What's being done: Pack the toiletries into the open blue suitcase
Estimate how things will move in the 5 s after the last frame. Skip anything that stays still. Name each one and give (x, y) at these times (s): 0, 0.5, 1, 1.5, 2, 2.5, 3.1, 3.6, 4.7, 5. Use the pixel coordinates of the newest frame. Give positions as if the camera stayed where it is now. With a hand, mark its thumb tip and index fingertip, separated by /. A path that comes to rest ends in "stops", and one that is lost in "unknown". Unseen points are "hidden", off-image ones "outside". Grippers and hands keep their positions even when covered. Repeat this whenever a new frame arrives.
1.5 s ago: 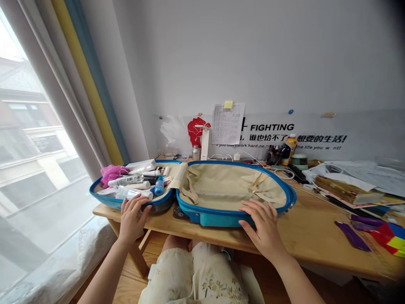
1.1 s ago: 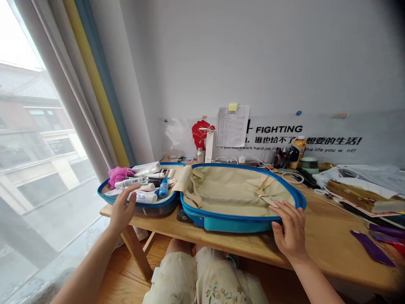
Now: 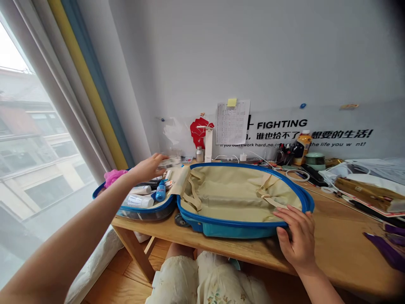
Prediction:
slim clear bottle: (168, 162) (213, 189) (212, 193) stops
toothpaste tube: (137, 201) (137, 201) (137, 201) (137, 201) (137, 201) (138, 204) (129, 191) (206, 160) (241, 189) (247, 194)
left hand: (164, 170)/(167, 160) (209, 193)/(214, 186) (209, 195)/(211, 192) (186, 161)/(191, 159) (136, 194)/(143, 190) (142, 205)/(149, 197) (140, 185)/(143, 176) (199, 159)/(197, 149) unknown

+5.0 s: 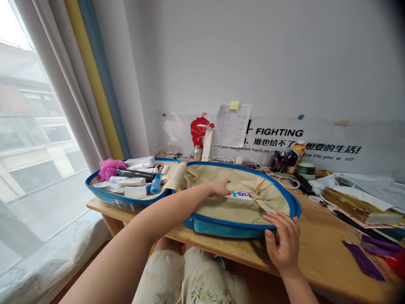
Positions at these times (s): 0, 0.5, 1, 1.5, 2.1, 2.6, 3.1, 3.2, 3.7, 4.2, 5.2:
pale green bottle with white cap: (142, 165) (142, 165) (142, 165) (142, 165) (145, 161) (137, 157) (201, 157) (211, 173) (209, 183) stops
long white carton: (139, 160) (139, 160) (139, 160) (139, 160) (139, 160) (139, 160) (139, 160) (139, 160) (139, 160) (139, 160) (149, 159)
left hand: (232, 195)/(229, 181) (238, 197)/(236, 187) (226, 171)/(231, 169) (142, 164)/(146, 160) (144, 173)/(149, 165) (144, 162)/(146, 158) (198, 150)/(195, 151) (209, 163)/(206, 164) (207, 173)/(205, 173) (211, 179)/(209, 177) (146, 160)/(150, 154)

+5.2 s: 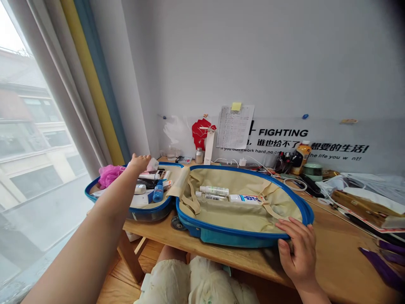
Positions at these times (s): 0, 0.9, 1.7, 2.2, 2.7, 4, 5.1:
long white carton: (151, 165) (231, 216) (227, 217) stops
long black case: (147, 182) (147, 182) (147, 182) (147, 182) (142, 181) (232, 225) (229, 224)
left hand: (148, 165)/(151, 158) (229, 223)/(241, 204) (209, 178)/(212, 173) (129, 182)/(135, 176) (129, 180)/(138, 173) (210, 222)/(217, 216) (170, 191)/(162, 179)

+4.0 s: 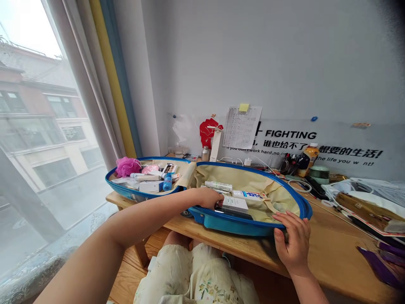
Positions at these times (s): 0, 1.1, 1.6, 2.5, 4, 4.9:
small blue bottle: (168, 182) (168, 182) (184, 159) (246, 186) stops
translucent box with blue label: (150, 187) (150, 187) (150, 187) (150, 187) (157, 185) (201, 158)
left hand: (213, 212)/(220, 207) (178, 183)/(171, 172) (182, 167)/(181, 156) (238, 191)/(247, 183) (150, 198)/(165, 184) (204, 164)/(199, 150)

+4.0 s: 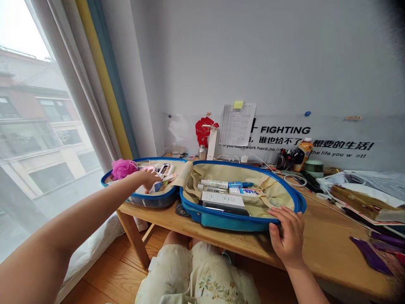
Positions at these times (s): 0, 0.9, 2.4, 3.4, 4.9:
translucent box with blue label: (154, 186) (196, 158) (259, 210) stops
cotton swab pack: (166, 170) (166, 170) (166, 170) (166, 169) (259, 206)
left hand: (147, 199)/(162, 184) (199, 163)/(194, 150) (261, 196)/(263, 193) (172, 171)/(164, 160) (177, 164)/(184, 161)

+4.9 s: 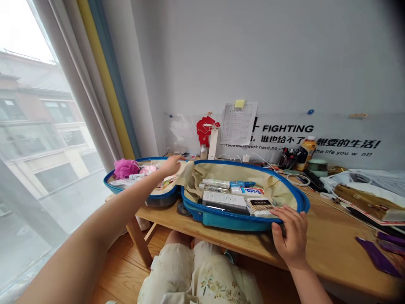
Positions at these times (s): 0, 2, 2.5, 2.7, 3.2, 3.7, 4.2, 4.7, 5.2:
small white bottle: (157, 174) (157, 174) (157, 174) (157, 174) (157, 174) (161, 173) (203, 156) (217, 168) (217, 171)
left hand: (178, 163)/(185, 161) (220, 178)/(219, 173) (215, 172)/(216, 167) (193, 161)/(195, 157) (158, 180)/(163, 174) (160, 176)/(158, 172) (191, 156)/(193, 153) (214, 172)/(213, 168) (215, 176)/(214, 171)

